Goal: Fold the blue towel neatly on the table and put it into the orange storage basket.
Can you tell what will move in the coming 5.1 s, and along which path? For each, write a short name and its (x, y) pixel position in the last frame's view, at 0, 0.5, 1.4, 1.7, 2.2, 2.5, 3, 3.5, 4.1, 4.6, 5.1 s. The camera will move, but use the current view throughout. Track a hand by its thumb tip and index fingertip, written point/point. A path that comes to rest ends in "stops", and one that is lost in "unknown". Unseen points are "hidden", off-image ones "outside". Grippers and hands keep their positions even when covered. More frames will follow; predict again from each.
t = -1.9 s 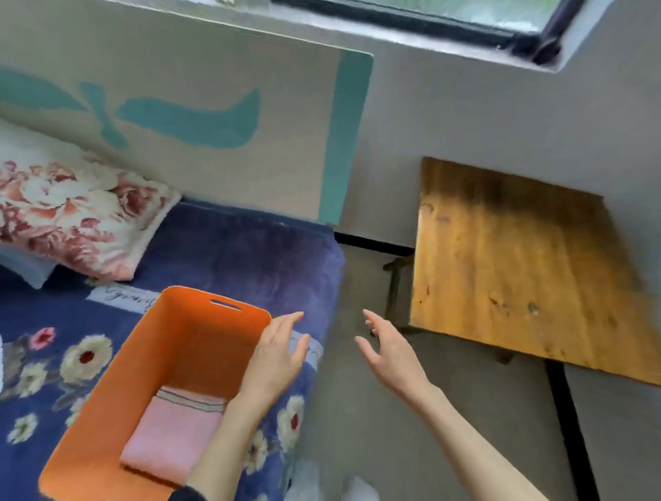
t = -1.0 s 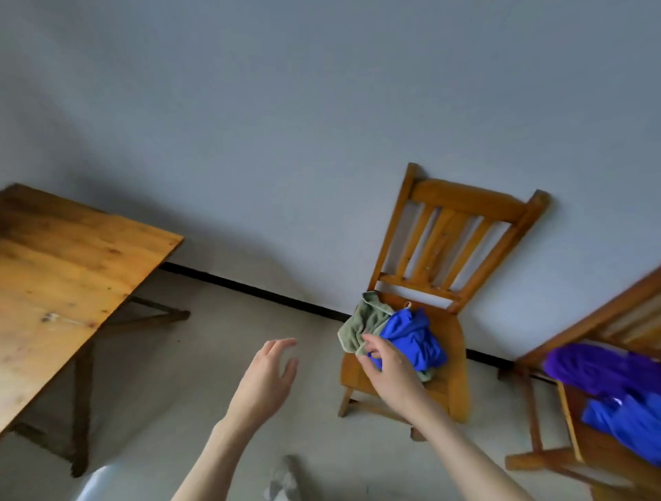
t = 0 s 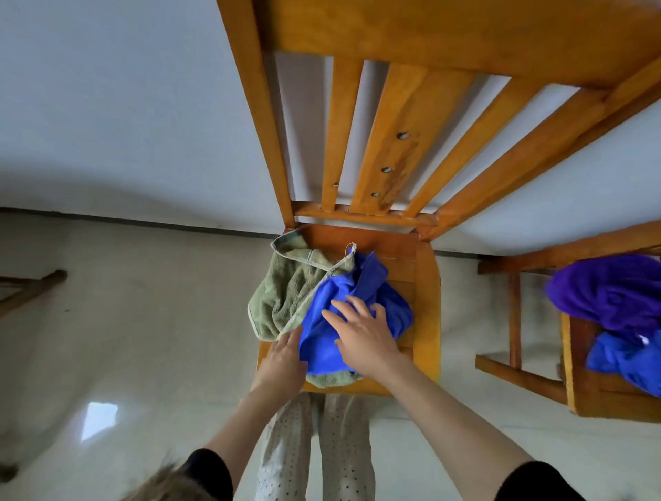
blue towel: (351, 305) (349, 307) (462, 280) hidden hidden hidden hidden outside outside outside outside
left hand: (303, 357)/(298, 320) (317, 353)/(311, 357) (232, 249)/(282, 228) unknown
right hand: (339, 334)/(326, 303) (344, 335)/(345, 338) unknown

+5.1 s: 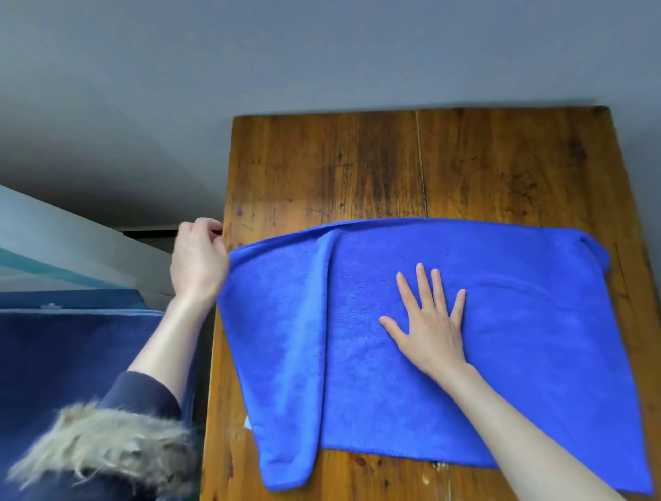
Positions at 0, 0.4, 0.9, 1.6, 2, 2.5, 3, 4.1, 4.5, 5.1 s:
blue towel: (423, 346) (415, 345) (404, 343) (408, 340) (408, 340) (421, 335) (458, 337) (413, 336) (461, 344) (469, 342)
left hand: (214, 236)/(217, 225) (219, 292)/(214, 294) (224, 256)/(212, 236) (337, 313)/(328, 272) (491, 359)/(489, 314) (504, 346)/(501, 297) (503, 345)/(498, 298) (503, 344)/(500, 299) (594, 420)/(595, 372) outside/(659, 424)
right hand: (383, 315)/(402, 271) (341, 339)/(361, 288) (341, 348)/(360, 289) (461, 334)/(454, 307) (627, 316)/(623, 304) (599, 247)/(600, 250) outside (595, 360)/(599, 365) outside outside

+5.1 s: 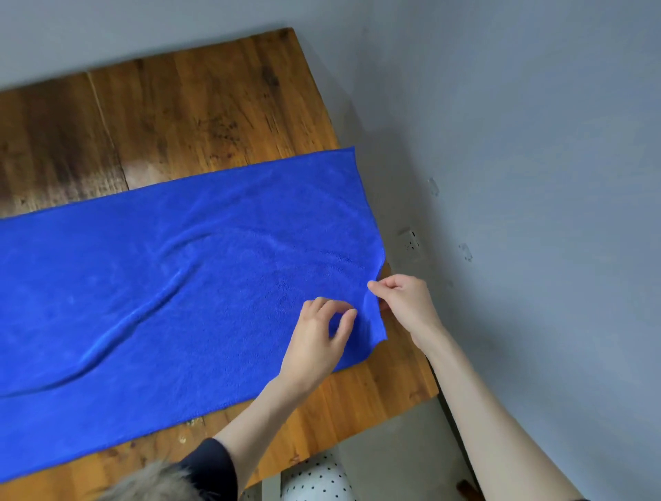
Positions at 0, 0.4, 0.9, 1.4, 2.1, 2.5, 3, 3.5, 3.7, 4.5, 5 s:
blue towel: (186, 300) (173, 306) (137, 311) (75, 324) (41, 349) (67, 331) (135, 338) (179, 373) (185, 371) (176, 360) (201, 357)
left hand: (353, 311)/(353, 308) (323, 319)/(325, 326) (279, 321)/(284, 332) (118, 359)/(129, 360) outside outside outside (38, 344)/(46, 337) (36, 341)/(42, 342) outside (8, 324)/(9, 321)
right hand: (369, 281)/(372, 293) (355, 255)/(363, 269) (347, 165)/(349, 177) (174, 168)/(180, 179) outside (65, 314)/(58, 266) (163, 336)/(201, 286) (239, 309)/(261, 322) (226, 249)/(246, 245) (195, 189)/(192, 193) (201, 199)/(207, 197)

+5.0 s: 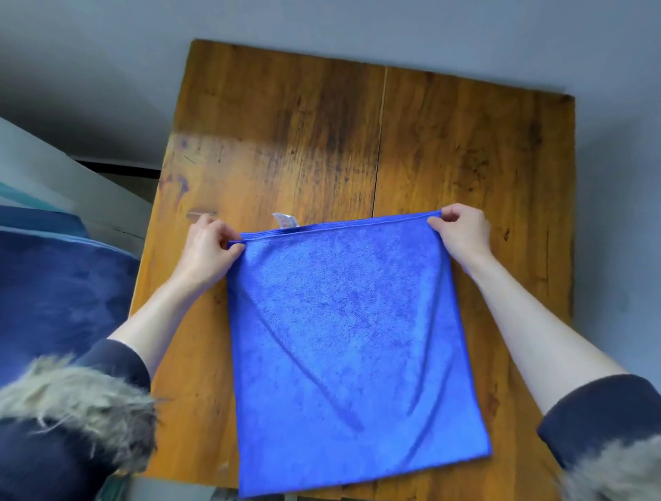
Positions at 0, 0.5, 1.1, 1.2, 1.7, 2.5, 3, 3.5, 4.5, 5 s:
blue towel: (349, 349) (351, 350) (350, 359) (347, 367) (303, 380) hidden hidden hidden (367, 137) (318, 417)
left hand: (237, 246)/(238, 243) (242, 246)/(240, 245) (230, 241)/(228, 244) (219, 246)/(218, 248) (73, 175)/(85, 194) unknown
right hand: (430, 217)/(432, 216) (406, 226)/(410, 225) (421, 245)/(430, 247) (439, 248)/(444, 253) (631, 256)/(639, 262) unknown

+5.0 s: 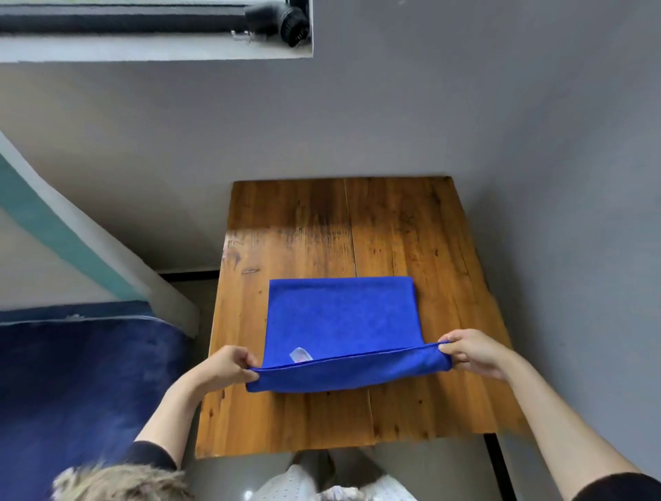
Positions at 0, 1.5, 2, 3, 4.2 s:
blue towel: (346, 333) (343, 311) (341, 311) (341, 311) (331, 302)
left hand: (257, 374)/(257, 371) (275, 280)/(276, 279) (326, 314)/(324, 297) (278, 324)/(266, 308) (266, 289)/(263, 288)
right hand: (440, 351)/(435, 347) (414, 275)/(411, 273) (352, 309)/(354, 292) (326, 339)/(327, 318) (328, 317)/(336, 295)

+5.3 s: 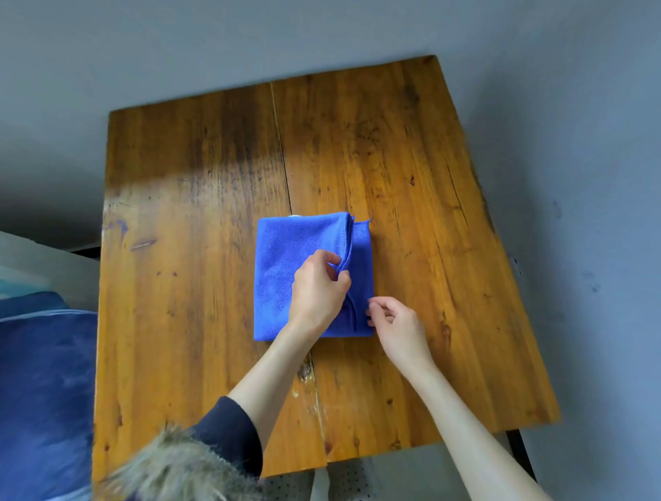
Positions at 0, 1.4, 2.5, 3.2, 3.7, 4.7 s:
blue towel: (312, 277) (324, 277) (323, 280) (290, 343) (90, 494) outside
left hand: (343, 268)/(340, 261) (307, 268)/(308, 238) (277, 281)/(269, 258) (239, 357)/(231, 323) outside outside
right hand: (373, 301)/(365, 298) (342, 268)/(351, 238) (362, 270)/(373, 270) (327, 329)/(317, 312) (112, 462)/(96, 434) outside

